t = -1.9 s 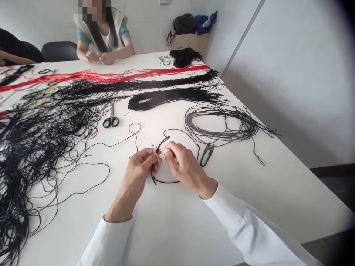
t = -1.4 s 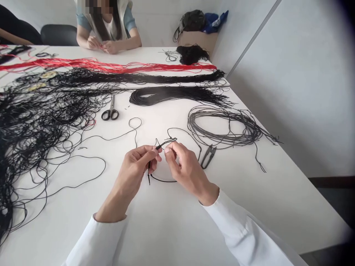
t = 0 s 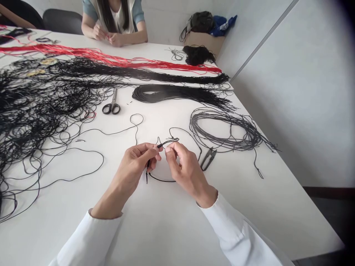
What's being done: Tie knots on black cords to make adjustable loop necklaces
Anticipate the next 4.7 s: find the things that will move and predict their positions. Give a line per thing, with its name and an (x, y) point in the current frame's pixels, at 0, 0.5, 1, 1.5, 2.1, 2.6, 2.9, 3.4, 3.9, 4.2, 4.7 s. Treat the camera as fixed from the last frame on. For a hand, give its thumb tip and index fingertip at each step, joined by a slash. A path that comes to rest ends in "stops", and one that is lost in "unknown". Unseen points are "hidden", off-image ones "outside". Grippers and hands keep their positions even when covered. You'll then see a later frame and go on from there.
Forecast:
black cord loop necklace: (160, 146) (162, 146) (163, 150) (160, 145) (156, 147) (156, 142) (154, 146) (154, 141) (157, 145) (160, 145) (161, 145)
left hand: (161, 149)/(159, 160) (163, 147)/(162, 154) (166, 150)/(164, 158) (162, 143)/(161, 151) (157, 143)/(156, 148) (158, 143)/(157, 149) (159, 148)/(159, 156) (156, 143)/(156, 145) (159, 145)/(157, 147) (163, 149)/(161, 144) (166, 150)/(161, 146)
right hand: (167, 149)/(170, 159) (165, 153)/(168, 163) (166, 145)/(168, 157) (163, 149)/(163, 156) (162, 149)/(161, 155) (165, 148)/(163, 152) (153, 142)/(154, 147) (160, 130)/(161, 135) (161, 141)/(162, 143) (165, 139)/(166, 142) (165, 143)/(168, 147)

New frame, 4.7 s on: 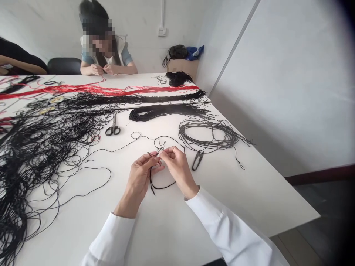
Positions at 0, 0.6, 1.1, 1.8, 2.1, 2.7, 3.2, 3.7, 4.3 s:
black cord loop necklace: (158, 154) (153, 153) (155, 155) (157, 156) (156, 156) (158, 157) (160, 157) (160, 157) (150, 154)
left hand: (161, 157)/(158, 155) (154, 152)/(152, 156) (156, 152)/(154, 156) (158, 153)/(154, 155) (157, 152)/(154, 155) (158, 153)/(157, 153) (161, 155)/(159, 154) (161, 155)/(158, 156) (149, 149)/(149, 154)
right hand: (160, 152)/(163, 155) (162, 154)/(165, 159) (159, 157)/(160, 160) (158, 154)/(157, 160) (157, 153)/(158, 155) (161, 155)/(160, 163) (162, 156)/(161, 163) (162, 156)/(162, 162) (163, 159)/(160, 165)

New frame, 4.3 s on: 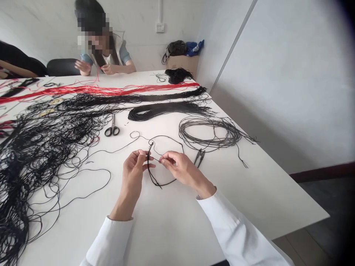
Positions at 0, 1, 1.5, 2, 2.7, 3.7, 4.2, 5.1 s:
black cord loop necklace: (149, 154) (155, 157) (151, 155) (159, 157) (153, 155) (156, 154) (152, 157) (156, 159)
left hand: (148, 149)/(148, 155) (155, 152)/(155, 156) (150, 150)/(149, 156) (161, 158)/(159, 161) (153, 151)/(153, 159) (158, 155)/(157, 160) (152, 151)/(154, 160) (154, 160)/(153, 164)
right hand: (162, 159)/(160, 166) (157, 150)/(156, 157) (157, 155)/(155, 159) (158, 151)/(159, 159) (162, 157)/(159, 160) (159, 154)/(157, 154) (161, 157)/(158, 160) (160, 159)/(159, 164)

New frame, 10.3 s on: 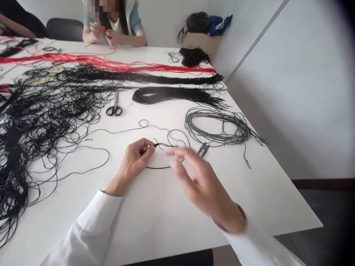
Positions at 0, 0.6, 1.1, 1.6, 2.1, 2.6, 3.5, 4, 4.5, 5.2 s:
left hand: (155, 147)/(154, 151) (158, 146)/(156, 150) (157, 141)/(156, 145) (154, 138)/(155, 144) (163, 144)/(161, 151) (160, 141)/(161, 147) (163, 148)/(159, 154) (161, 145)/(159, 150) (155, 148)/(157, 150) (157, 149)/(158, 152)
right hand: (170, 169)/(159, 164) (162, 148)/(160, 150) (159, 148)/(157, 148) (163, 146)/(159, 147) (164, 140)/(163, 148) (162, 144)/(162, 144) (163, 141)/(166, 151) (174, 136)/(177, 133) (163, 148)/(162, 151) (165, 149)/(165, 152)

